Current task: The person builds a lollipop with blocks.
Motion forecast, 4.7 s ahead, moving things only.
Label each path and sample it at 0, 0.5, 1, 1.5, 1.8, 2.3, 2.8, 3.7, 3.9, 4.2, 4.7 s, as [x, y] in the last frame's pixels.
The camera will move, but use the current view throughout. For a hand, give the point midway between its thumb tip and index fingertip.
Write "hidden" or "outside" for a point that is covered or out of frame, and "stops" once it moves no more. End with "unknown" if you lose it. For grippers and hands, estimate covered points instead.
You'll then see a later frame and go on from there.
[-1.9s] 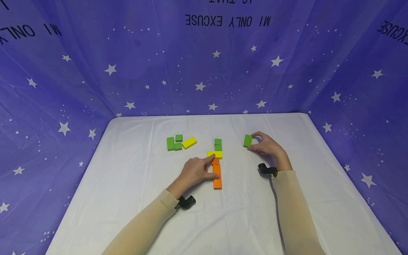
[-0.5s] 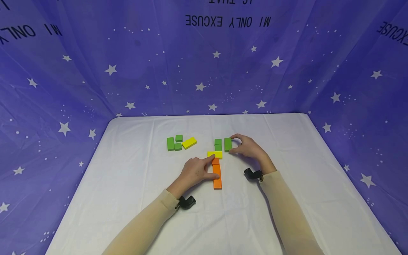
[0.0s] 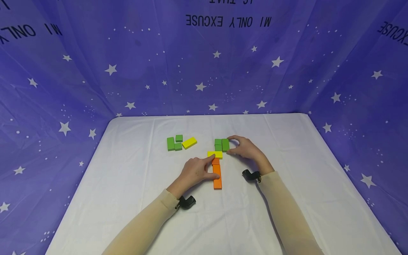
right hand: [226, 146] [226, 146] [226, 146] [226, 145] [225, 143] [221, 146] [217, 154] stops

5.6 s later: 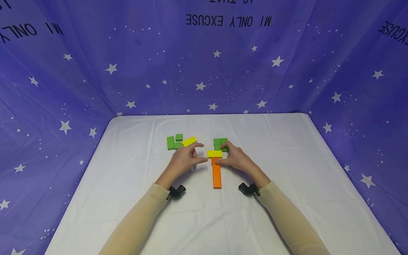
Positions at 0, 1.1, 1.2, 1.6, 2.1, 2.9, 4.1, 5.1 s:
small green cube: [178, 145] [178, 145] [178, 145] [178, 146] [178, 146] [181, 144] [198, 143] [208, 145]
left hand: [204, 153] [178, 145] [176, 145] [174, 146] [173, 147] [177, 144] [193, 144] [204, 146]

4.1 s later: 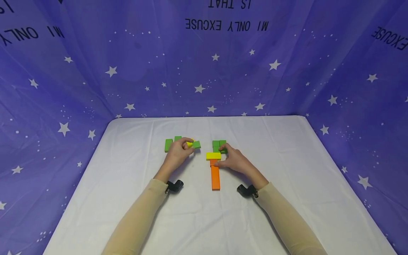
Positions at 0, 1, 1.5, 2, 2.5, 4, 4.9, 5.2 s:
small green cube: [196, 145] [206, 147] [207, 149] stops
left hand: [192, 146] [203, 148] [203, 149] [202, 148] [204, 149] [201, 143] [180, 137] [176, 138]

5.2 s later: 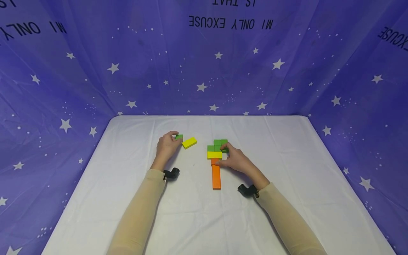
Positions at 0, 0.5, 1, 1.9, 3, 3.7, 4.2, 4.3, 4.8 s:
small green cube: [179, 137] [179, 138] [180, 137] [189, 132] [207, 140] [210, 141] stops
left hand: [178, 136] [175, 137] [175, 137] [185, 132] [203, 141] stops

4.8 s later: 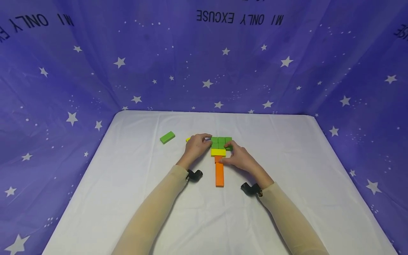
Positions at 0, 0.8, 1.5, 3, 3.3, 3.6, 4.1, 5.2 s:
green rectangular block: [168, 137] [168, 137] [168, 137] [169, 138] [170, 138] [171, 138] [171, 139] [174, 132]
left hand: [210, 139] [210, 136] [171, 123] [162, 134] [163, 134] [165, 135] [169, 139] [172, 134]

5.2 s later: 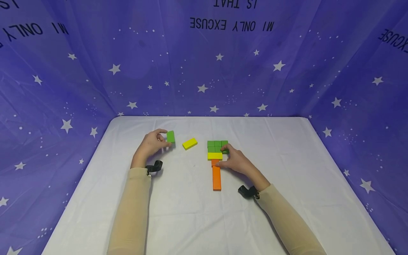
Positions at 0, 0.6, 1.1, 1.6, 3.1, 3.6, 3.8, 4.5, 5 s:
green rectangular block: [170, 137] [180, 133] [191, 136] [200, 142] [204, 147] stops
left hand: [168, 138] [177, 135] [188, 137] [197, 143] [202, 148] [201, 147] [194, 142] [181, 144] [182, 146]

